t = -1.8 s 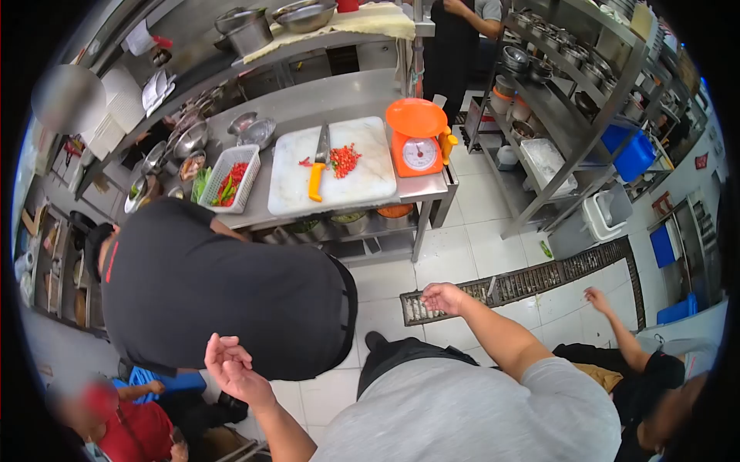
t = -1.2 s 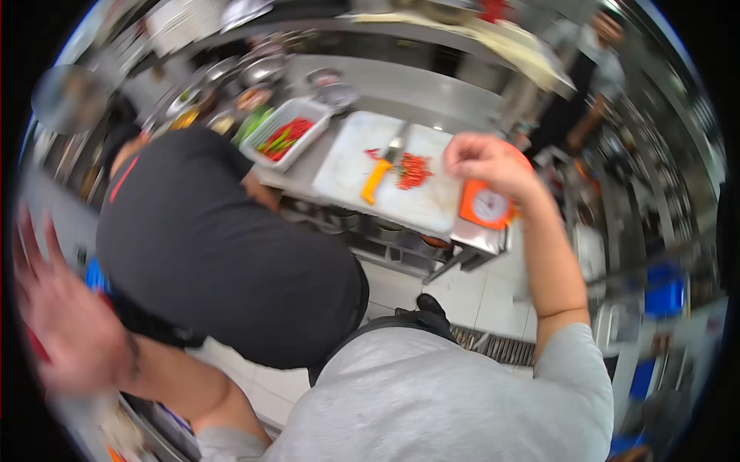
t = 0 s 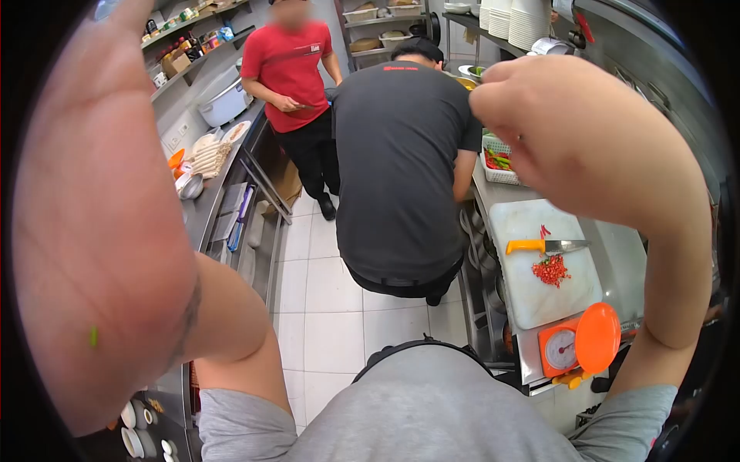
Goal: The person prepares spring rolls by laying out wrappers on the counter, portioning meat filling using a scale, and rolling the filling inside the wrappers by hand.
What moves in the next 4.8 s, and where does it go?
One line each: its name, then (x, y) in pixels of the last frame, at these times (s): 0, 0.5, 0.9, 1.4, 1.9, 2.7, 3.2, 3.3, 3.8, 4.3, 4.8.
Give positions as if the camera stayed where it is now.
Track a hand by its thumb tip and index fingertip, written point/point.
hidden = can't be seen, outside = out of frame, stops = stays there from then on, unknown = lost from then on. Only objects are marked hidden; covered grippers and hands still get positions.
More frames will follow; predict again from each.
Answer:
right hand: (521, 137)/(522, 135) (366, 121)/(352, 114) (276, 136)/(268, 126) (311, 135)/(309, 130) (357, 164)/(355, 160) (405, 234)/(404, 231) (413, 199)/(412, 198) (413, 194)/(413, 192) (392, 193)/(391, 192) (305, 151)/(306, 150) (311, 38)/(314, 37)

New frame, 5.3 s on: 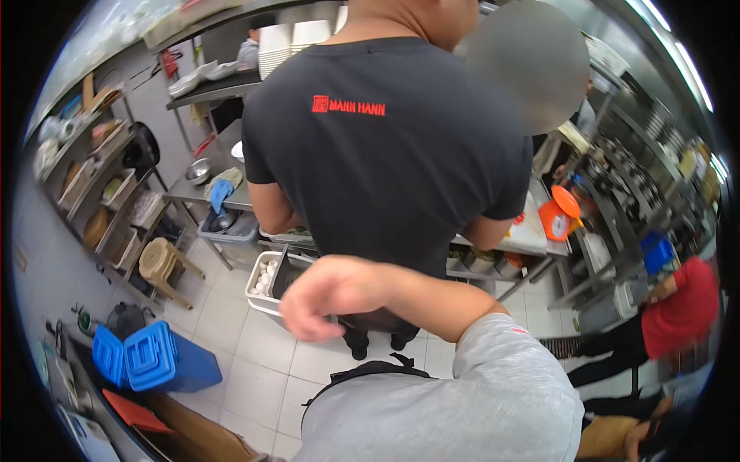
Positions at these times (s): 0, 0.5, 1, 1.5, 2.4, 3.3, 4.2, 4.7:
left hand: (229, 452)/(253, 440) (206, 445)/(227, 443) (186, 402)/(207, 401) (169, 338)/(187, 344) (254, 403)/(262, 401) outside outside outside
right hand: (356, 325)/(338, 351) (306, 373)/(321, 387) (307, 356)/(320, 372) (287, 338)/(293, 357) outside/(235, 459) outside unknown

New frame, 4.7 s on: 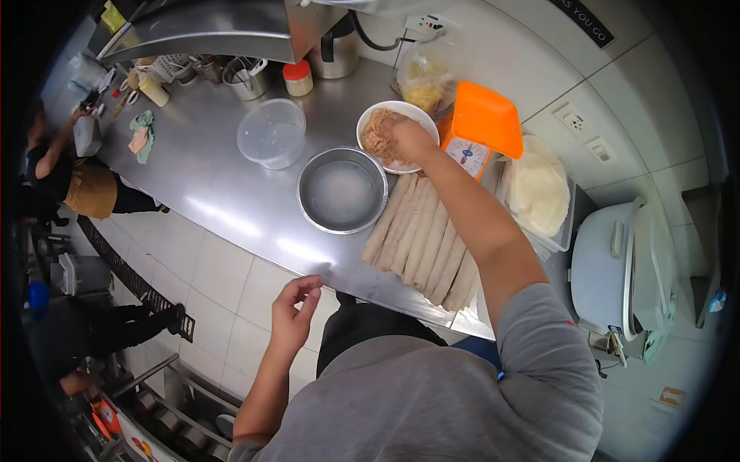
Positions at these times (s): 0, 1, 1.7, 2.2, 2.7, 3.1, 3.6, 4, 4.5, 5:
left hand: (316, 290)/(316, 279) (505, 311)/(514, 300) (499, 302)/(505, 293) (512, 308)/(517, 303) (514, 314)/(522, 307) (525, 319)/(529, 314) (528, 325)/(533, 320) (533, 329)/(539, 324) (502, 309)/(508, 301) (499, 306)/(505, 297)
right hand: (391, 136)/(384, 129) (512, 309)/(516, 303) (503, 304)/(505, 299) (516, 315)/(526, 300) (521, 320)/(529, 306) (530, 322)/(538, 312) (536, 330)/(538, 324) (534, 329)/(539, 319) (532, 327)/(539, 316) (506, 311)/(507, 304)

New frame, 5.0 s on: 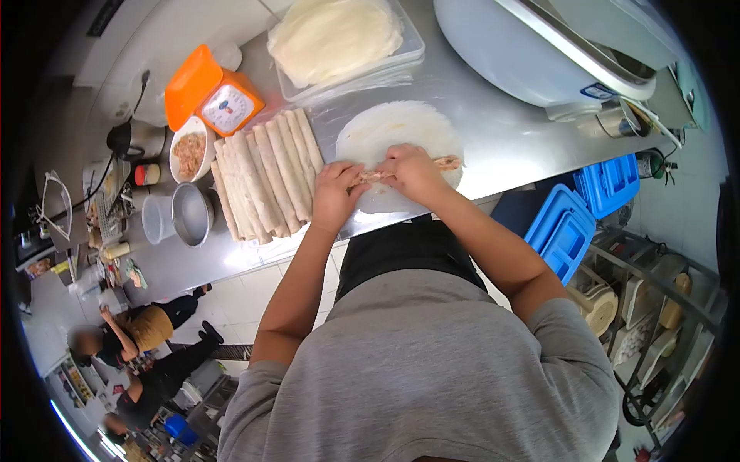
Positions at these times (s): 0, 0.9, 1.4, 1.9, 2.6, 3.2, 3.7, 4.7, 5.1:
left hand: (365, 184)/(362, 170) (366, 181)/(363, 170) (399, 183)/(396, 165) (368, 185)/(366, 174) (367, 204)/(364, 196) (394, 173)/(388, 162) (373, 132)/(385, 116) (382, 128)/(400, 121) (379, 123)/(398, 116)
right hand: (383, 182)/(379, 173) (380, 177)/(378, 172) (418, 173)/(415, 167) (436, 175)/(432, 158) (447, 179)/(444, 170) (413, 159)/(407, 146) (389, 197)/(386, 181) (361, 208)/(351, 185) (390, 193)/(386, 170)

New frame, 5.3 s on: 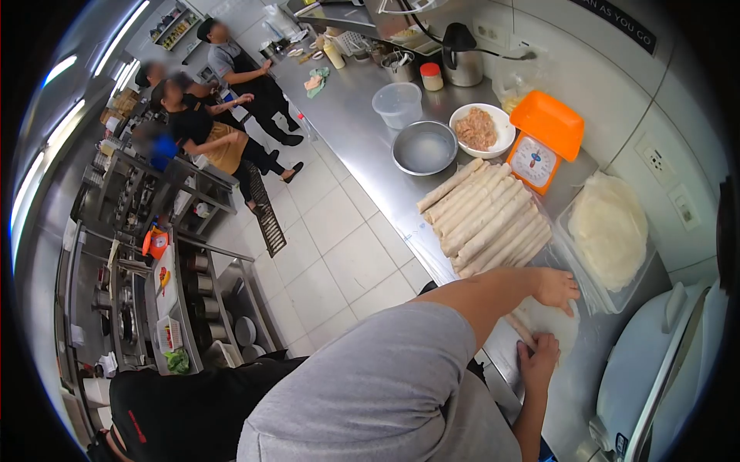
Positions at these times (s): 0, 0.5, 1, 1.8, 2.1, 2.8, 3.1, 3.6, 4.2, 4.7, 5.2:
left hand: (559, 306)/(568, 318) (567, 332)/(582, 323) (510, 339)/(516, 329) (404, 245)/(411, 236) (381, 225)/(387, 218) (495, 324)/(513, 303) (496, 326)/(511, 305) (494, 324)/(509, 303) (510, 347)/(529, 334) (507, 320)/(510, 315) (518, 332)/(532, 329)
right hand: (524, 348)/(537, 339) (536, 354)/(548, 345) (532, 362)/(544, 359) (405, 164)/(420, 139) (410, 126)/(425, 136) (521, 326)/(550, 310) (510, 312)/(537, 289) (548, 335)/(579, 324) (529, 351)/(548, 335) (538, 364)/(541, 363) (533, 356)/(536, 346)

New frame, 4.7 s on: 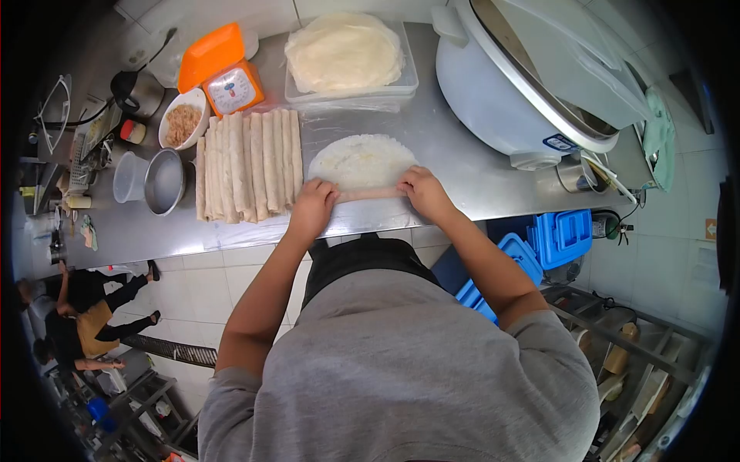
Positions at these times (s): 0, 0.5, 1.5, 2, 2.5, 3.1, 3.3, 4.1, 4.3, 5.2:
round spring roll wrapper: (365, 169) (363, 166) (358, 157) (356, 148) (359, 137) (334, 125) (351, 123) (365, 214) (366, 207) (394, 154)
left hand: (334, 197)/(331, 192) (354, 192)/(359, 177) (350, 168)/(344, 162) (336, 149)/(336, 142) (349, 154)/(355, 129) (349, 93)/(340, 104) (378, 113)/(371, 118) (411, 178)/(382, 187) (409, 177)/(387, 187) (382, 138)/(341, 88)
right hand: (402, 189)/(404, 185) (389, 189)/(381, 182) (378, 163)/(374, 158) (375, 147)/(372, 142) (379, 149)/(364, 130) (384, 130)/(385, 91) (353, 173)/(354, 112) (425, 198)/(379, 155) (407, 205)/(386, 170) (384, 155)/(367, 164)

